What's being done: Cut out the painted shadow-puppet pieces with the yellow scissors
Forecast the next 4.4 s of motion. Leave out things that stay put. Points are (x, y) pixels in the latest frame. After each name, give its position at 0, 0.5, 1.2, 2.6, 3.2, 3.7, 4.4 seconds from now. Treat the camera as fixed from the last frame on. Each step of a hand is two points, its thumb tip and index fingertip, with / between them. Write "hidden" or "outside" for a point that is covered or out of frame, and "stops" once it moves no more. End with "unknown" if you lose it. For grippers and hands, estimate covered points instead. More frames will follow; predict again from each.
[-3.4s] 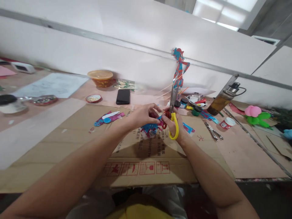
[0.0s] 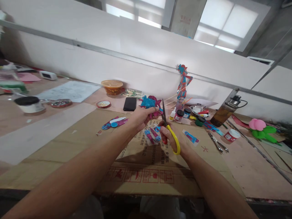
right hand: (161, 126)/(161, 129) (161, 125)/(165, 139) (161, 125)/(162, 134) (160, 124)/(163, 134) (158, 125)/(161, 131) (159, 125)/(162, 132) (158, 125)/(159, 131)

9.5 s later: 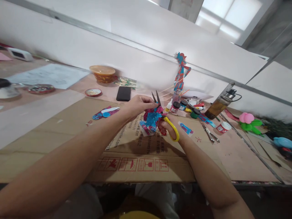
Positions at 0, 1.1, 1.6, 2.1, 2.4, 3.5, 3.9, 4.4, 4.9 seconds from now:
yellow-handled scissors: (164, 117) (164, 118) (165, 120) (164, 120) (164, 119) (172, 110) (166, 113) (166, 116) (163, 118)
spiky blue and magenta puppet piece: (154, 117) (157, 116) (154, 112) (152, 104) (152, 101) (162, 111) (156, 117) (152, 114) (151, 113)
left hand: (162, 107)/(155, 111) (163, 105)/(157, 110) (158, 105)/(151, 106) (147, 105)/(142, 101) (147, 106)/(143, 101) (166, 121)/(161, 114) (165, 112)/(157, 110) (160, 107)/(153, 107) (159, 106)/(151, 106)
right hand: (157, 124)/(161, 126) (157, 124)/(162, 124) (162, 122)/(162, 120) unknown

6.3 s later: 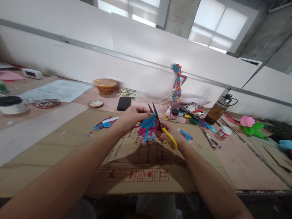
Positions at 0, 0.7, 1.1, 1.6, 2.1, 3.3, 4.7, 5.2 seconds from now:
yellow-handled scissors: (162, 128) (162, 126) (162, 127) (162, 127) (161, 127) (162, 128) (172, 123) (164, 122)
spiky blue and magenta puppet piece: (149, 124) (147, 125) (149, 122) (151, 123) (151, 122) (151, 121) (158, 116) (138, 101)
left hand: (157, 118)/(150, 118) (156, 117)/(149, 118) (159, 115)/(150, 115) (161, 114)/(151, 116) (159, 110)/(150, 114) (159, 109)/(150, 114) (161, 118)/(155, 118) (147, 101)/(142, 105)
right hand: (155, 137)/(152, 129) (157, 134)/(154, 130) (155, 134)/(156, 130) (153, 132)/(156, 131) (151, 133)/(154, 132) (156, 136)/(156, 131) (156, 123)/(155, 123) (153, 121)/(153, 122)

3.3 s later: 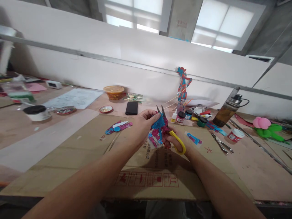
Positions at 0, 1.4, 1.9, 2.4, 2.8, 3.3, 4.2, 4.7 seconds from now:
yellow-handled scissors: (169, 131) (180, 126) (172, 125) (168, 129) (166, 131) stops
spiky blue and magenta puppet piece: (159, 125) (166, 120) (146, 105) (139, 101) stops
left hand: (166, 113)/(157, 118) (169, 122)/(162, 122) (155, 106)/(149, 109) (148, 106)/(142, 107) stops
right hand: (164, 139)/(164, 135) (163, 127)/(163, 126) (160, 124)/(161, 126) unknown

